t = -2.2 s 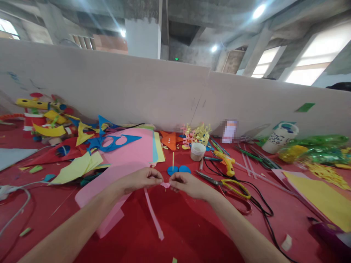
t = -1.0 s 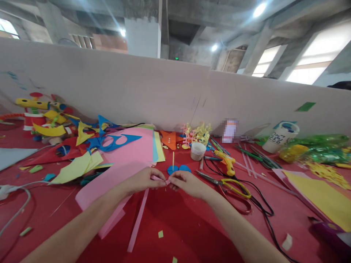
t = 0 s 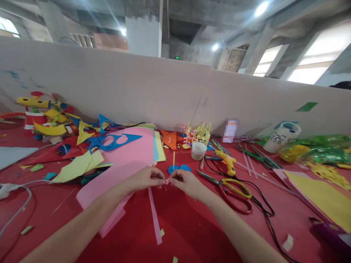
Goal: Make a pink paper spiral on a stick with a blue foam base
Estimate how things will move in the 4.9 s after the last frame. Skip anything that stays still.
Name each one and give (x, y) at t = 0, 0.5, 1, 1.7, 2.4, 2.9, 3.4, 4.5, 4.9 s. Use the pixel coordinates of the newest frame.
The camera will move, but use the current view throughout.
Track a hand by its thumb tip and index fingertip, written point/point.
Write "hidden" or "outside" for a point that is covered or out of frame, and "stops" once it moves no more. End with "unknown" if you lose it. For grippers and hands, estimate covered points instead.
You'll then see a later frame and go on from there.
pink paper strip: (152, 203) (141, 206) (141, 208) (143, 207) (144, 208) (142, 205) (143, 206) (145, 207) (147, 206)

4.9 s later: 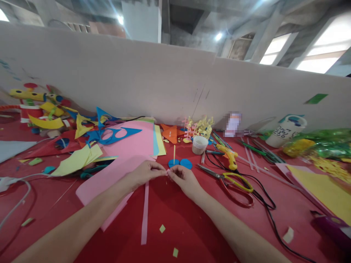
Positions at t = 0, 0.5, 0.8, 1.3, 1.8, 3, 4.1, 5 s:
pink paper strip: (146, 199) (149, 199) (148, 202) (151, 205) (152, 205) (154, 207) (158, 211) (186, 196)
left hand: (169, 172)/(168, 175) (169, 174)/(169, 176) (170, 171)/(169, 174) (170, 170)/(169, 173) (171, 170)/(170, 173) (169, 170)/(169, 174) (168, 167)/(169, 169) (171, 172)/(172, 170)
right hand: (168, 171)/(170, 176) (169, 173)/(170, 175) (170, 170)/(172, 175) (169, 172)/(171, 173) (169, 173)/(172, 174) (173, 173)/(168, 172) (170, 174)/(166, 171) (172, 168)/(174, 165)

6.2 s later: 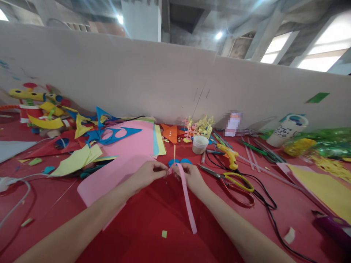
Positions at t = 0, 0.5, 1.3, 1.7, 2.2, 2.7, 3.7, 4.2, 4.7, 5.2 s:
pink paper strip: (186, 192) (183, 189) (174, 190) (182, 190) (186, 188) (158, 189) (171, 159) (171, 165) stops
left hand: (169, 173)/(170, 177) (169, 174)/(170, 176) (168, 173)/(170, 174) (169, 172)/(169, 175) (169, 173)/(170, 177) (169, 167)/(167, 174) (168, 163)/(165, 167) (171, 166)/(170, 172) (171, 166)/(171, 171) (168, 169)/(170, 171)
right hand: (172, 168)/(175, 174) (172, 170)/(168, 168) (172, 173)/(168, 171) (170, 171)/(170, 175) (170, 172)/(170, 170) (172, 173)/(168, 171) (176, 168)/(176, 170) (174, 173)/(170, 172) (174, 168)/(175, 167) (173, 169)/(173, 165)

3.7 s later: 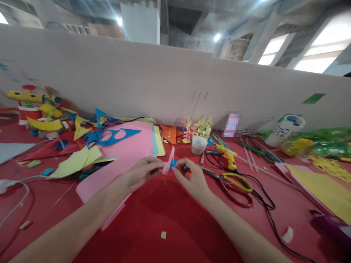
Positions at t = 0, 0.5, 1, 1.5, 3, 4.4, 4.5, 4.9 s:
pink paper strip: (169, 160) (170, 166) (171, 167) (171, 167) (180, 155) (173, 161) (173, 162) (171, 169)
left hand: (166, 164)/(164, 168) (169, 167)/(169, 173) (170, 167)/(170, 172) (167, 170)/(169, 172) (170, 174)/(170, 177) stops
right hand: (175, 169)/(175, 171) (173, 174)/(168, 173) (172, 169)/(174, 168) (172, 170)/(172, 165) (181, 159)/(181, 168) (172, 175)/(169, 175) (171, 175)/(169, 176) (169, 173)/(170, 175)

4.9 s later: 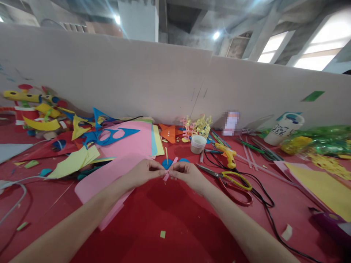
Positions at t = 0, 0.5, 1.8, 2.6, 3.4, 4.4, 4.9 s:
pink paper strip: (171, 169) (165, 173) (168, 177) (173, 174) (169, 161) (175, 165) (169, 171)

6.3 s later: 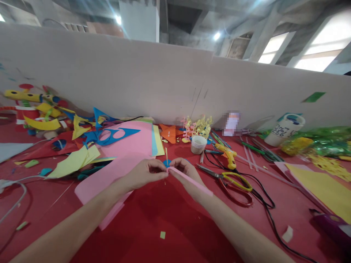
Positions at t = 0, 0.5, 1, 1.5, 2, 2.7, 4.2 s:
pink paper strip: (189, 180) (184, 177) (179, 154) (171, 155) (169, 163) (165, 162) (164, 175)
right hand: (169, 170)/(171, 167) (167, 172)/(168, 173) (170, 169)/(171, 172) (169, 170)/(171, 171) (170, 173)/(166, 173) (171, 173)/(167, 173) (169, 173)/(173, 167)

